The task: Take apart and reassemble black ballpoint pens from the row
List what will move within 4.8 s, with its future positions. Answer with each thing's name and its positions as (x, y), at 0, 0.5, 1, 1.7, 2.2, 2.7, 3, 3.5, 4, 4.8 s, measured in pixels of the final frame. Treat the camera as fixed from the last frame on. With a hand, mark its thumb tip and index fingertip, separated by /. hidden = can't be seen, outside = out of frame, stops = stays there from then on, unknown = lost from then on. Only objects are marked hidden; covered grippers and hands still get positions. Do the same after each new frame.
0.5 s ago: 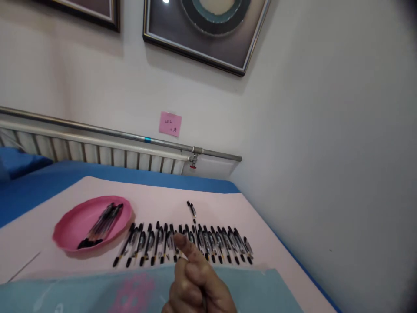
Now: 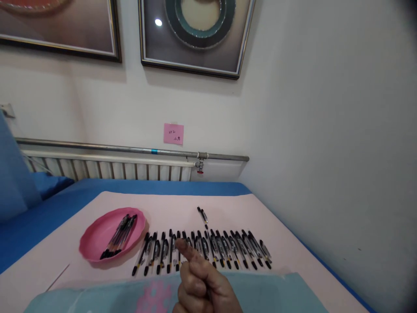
clear pen barrel with black grip: (203, 217) (203, 217) (203, 217) (203, 217) (203, 217) (203, 217) (203, 217) (202, 214) (175, 214) (184, 211)
thin black ink refill: hidden hidden hidden hidden hidden hidden hidden hidden (199, 203) (198, 212)
right hand: (195, 261)/(179, 243) (187, 273)/(168, 253) (180, 275)/(162, 259) (193, 242)/(170, 246) (213, 225)/(191, 226) (224, 184)/(221, 186) (210, 206)/(208, 206) (209, 220)/(206, 219) (196, 212)/(193, 213) (204, 218)/(201, 215)

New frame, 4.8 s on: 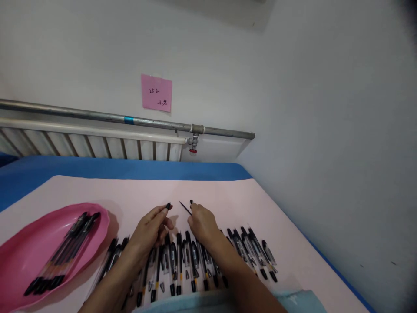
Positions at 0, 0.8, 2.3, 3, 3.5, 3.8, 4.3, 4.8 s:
clear pen barrel with black grip: (165, 211) (176, 217) (173, 214) (171, 210) (176, 215) (177, 217) (177, 222) (176, 216)
thin black ink refill: (186, 209) (201, 192) (185, 196) (177, 204) (182, 209) hidden hidden hidden
small silver pen tip: hidden hidden hidden hidden (185, 209) (184, 215) (181, 219) (180, 211)
left hand: (171, 207)/(172, 207) (180, 216)/(182, 215) (177, 212)/(178, 211) (175, 208)/(178, 204) (179, 214)/(182, 213) (180, 217)/(183, 215) (181, 219)/(183, 221) (176, 213)/(177, 220)
right hand: (194, 216)/(190, 210) (197, 197)/(199, 197) (187, 203)/(185, 204) (198, 217)/(195, 219) (187, 208)/(188, 207) (186, 212)/(186, 208) (183, 221)/(184, 211) (183, 213)/(177, 208)

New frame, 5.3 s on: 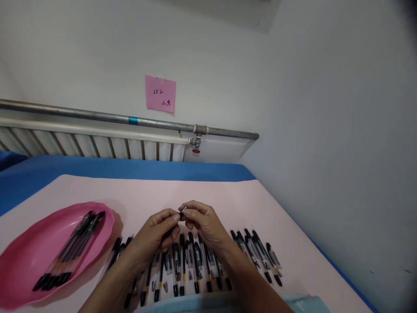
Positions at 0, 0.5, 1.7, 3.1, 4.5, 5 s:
clear and black pen cap: hidden hidden hidden (196, 204) (188, 214) (194, 202)
left hand: (181, 213)/(181, 222) (183, 212)/(184, 221) (183, 212)/(183, 221) (182, 212)/(182, 209) (176, 213)/(176, 221) (178, 213)/(178, 222)
right hand: (185, 210)/(180, 209) (185, 209)/(180, 207) (185, 208)/(182, 207) (199, 208)/(199, 207) (189, 206)/(185, 205) (192, 203)/(191, 203)

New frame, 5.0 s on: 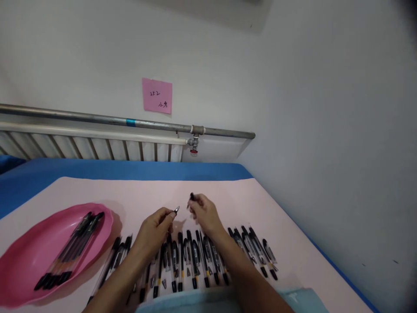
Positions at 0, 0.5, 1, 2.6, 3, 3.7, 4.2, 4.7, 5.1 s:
clear and black pen cap: (191, 200) (189, 197) (179, 206) hidden hidden hidden hidden hidden hidden
clear pen barrel with black grip: hidden hidden hidden (166, 269) (167, 267) (166, 269) (165, 279) (148, 292) (149, 292)
left hand: (176, 212)/(175, 220) (178, 213)/(177, 223) (175, 209)/(175, 212) (93, 271)/(103, 270) unknown
right hand: (189, 202)/(189, 202) (190, 197)/(191, 198) (177, 207)/(179, 212) (175, 275)/(169, 283) (174, 282)/(171, 289) (166, 265)/(166, 273) (165, 276)/(168, 282) (154, 302)/(153, 305) (155, 305)/(154, 310)

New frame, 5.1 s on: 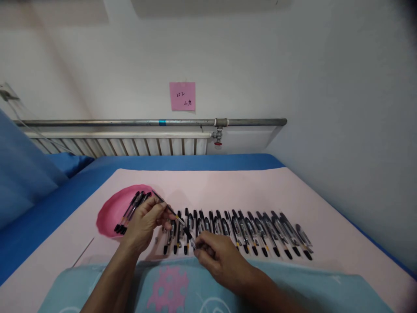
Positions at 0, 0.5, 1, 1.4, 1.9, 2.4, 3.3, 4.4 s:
clear pen barrel with black grip: (194, 243) (194, 244) (194, 245) (194, 246) (194, 245) (195, 247) (198, 241) (199, 235)
left hand: (167, 202)/(163, 207) (167, 204)/(165, 207) (167, 205)/(166, 209) (168, 205)/(166, 210) (170, 206)/(167, 211) (175, 210)/(173, 208) (182, 214)/(182, 215) (163, 234)/(159, 235)
right hand: (199, 251)/(199, 254) (200, 252)/(199, 254) (200, 252)/(201, 255) (200, 253)/(200, 255) (201, 253)/(200, 256) (201, 254)/(200, 257) (203, 247)/(202, 250) (201, 242)/(201, 243)

